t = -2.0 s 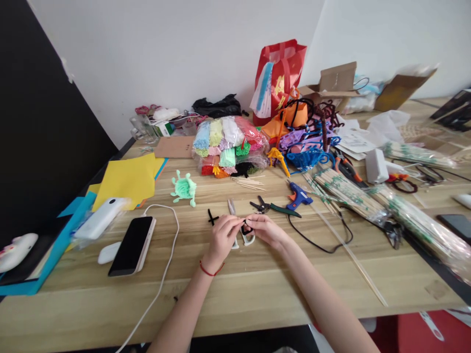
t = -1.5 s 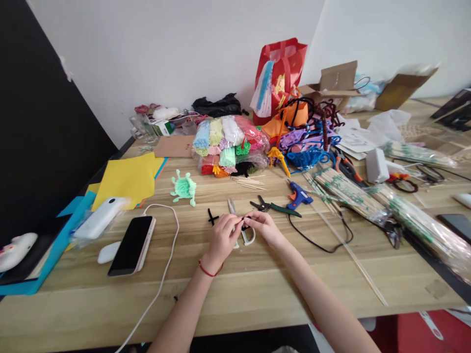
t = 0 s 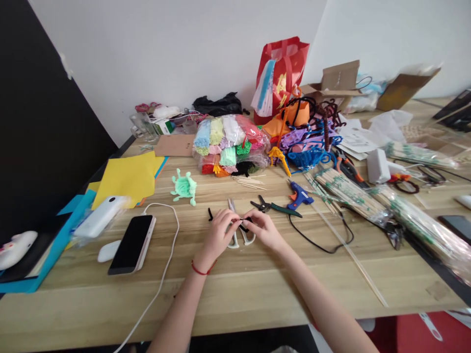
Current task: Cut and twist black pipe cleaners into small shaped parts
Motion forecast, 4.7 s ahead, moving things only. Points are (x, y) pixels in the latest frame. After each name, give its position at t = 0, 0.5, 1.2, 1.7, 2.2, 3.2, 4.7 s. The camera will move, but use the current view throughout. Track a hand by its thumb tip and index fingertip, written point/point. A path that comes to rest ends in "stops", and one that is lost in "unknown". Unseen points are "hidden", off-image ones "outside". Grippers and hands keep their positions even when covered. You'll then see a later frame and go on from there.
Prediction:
right hand: (243, 223)/(242, 222) (243, 223)/(242, 223) (244, 222)/(244, 223) (243, 225)/(242, 224) (241, 222)/(241, 222) (243, 229)/(237, 231) (241, 223)/(238, 223)

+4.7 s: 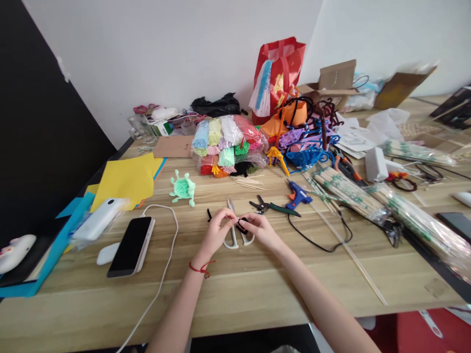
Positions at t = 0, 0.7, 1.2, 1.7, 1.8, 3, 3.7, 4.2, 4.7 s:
long black pipe cleaner piece: (241, 227) (239, 238) (238, 234) (238, 229) (239, 229) (242, 226) (241, 228) stops
left hand: (237, 219)/(236, 222) (239, 233)/(236, 237) (236, 229)/(241, 231) (236, 223)/(239, 222) (237, 223)/(239, 222) (238, 222)/(239, 218) (239, 224)/(239, 223) (240, 225)/(238, 227) (242, 226)/(239, 227)
right hand: (240, 223)/(237, 224) (238, 240)/(237, 241) (238, 236)/(239, 227) (240, 227)/(239, 224) (240, 227)/(239, 223) (245, 220)/(244, 217) (242, 229)/(243, 220) (243, 230)/(244, 222) (243, 231)/(247, 223)

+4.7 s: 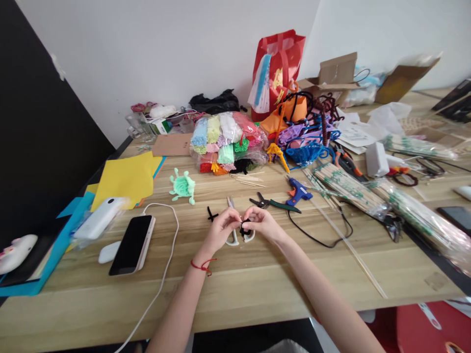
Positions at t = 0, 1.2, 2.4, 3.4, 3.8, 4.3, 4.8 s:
long black pipe cleaner piece: (244, 227) (242, 223) (242, 219) (242, 218) (241, 218) (240, 221) (238, 222)
left hand: (242, 223)/(240, 225) (240, 218)/(240, 219) (240, 219)/(240, 213) (241, 220)/(243, 219) (238, 219)/(240, 217) stops
right hand: (244, 228)/(247, 220) (244, 222)/(248, 217) (246, 218)/(242, 218) (246, 216)/(246, 218) (244, 218)/(242, 215) stops

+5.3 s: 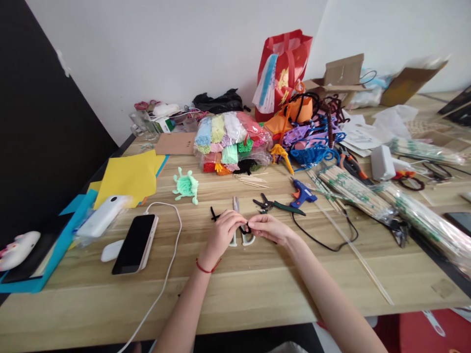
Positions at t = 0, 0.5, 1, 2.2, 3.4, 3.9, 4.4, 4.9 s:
long black pipe cleaner piece: (245, 228) (246, 229) (246, 228) (244, 212) (246, 214) (245, 213) (242, 217) (242, 220)
left hand: (243, 223)/(247, 226) (244, 224)/(247, 227) (243, 222)/(248, 220) (242, 219)/(245, 218) (242, 222)/(243, 222) (244, 222)/(244, 221) (240, 217)/(236, 210) (235, 213)/(233, 209)
right hand: (250, 228)/(247, 227) (249, 230)/(246, 229) (249, 225)/(248, 225) (250, 220)/(249, 216) (250, 224)/(250, 221) (250, 220)/(250, 220) (250, 221)/(248, 219) (251, 216)/(249, 214)

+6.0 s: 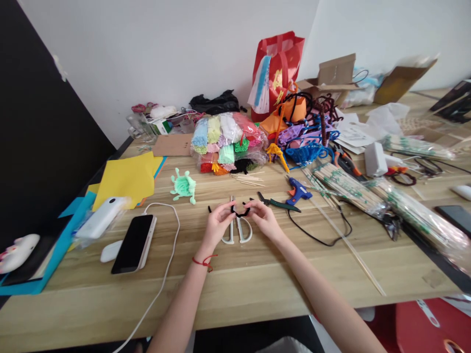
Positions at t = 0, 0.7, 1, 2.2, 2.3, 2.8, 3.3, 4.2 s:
short black pipe cleaner piece: hidden hidden hidden (212, 215) (213, 215) (238, 209) stops
left hand: (236, 215)/(235, 204) (234, 213)/(234, 206) (237, 216)/(236, 207) (216, 216)/(213, 216) (217, 215)/(215, 216) (237, 215)/(237, 211) (238, 215)/(236, 215) (238, 215)/(242, 210)

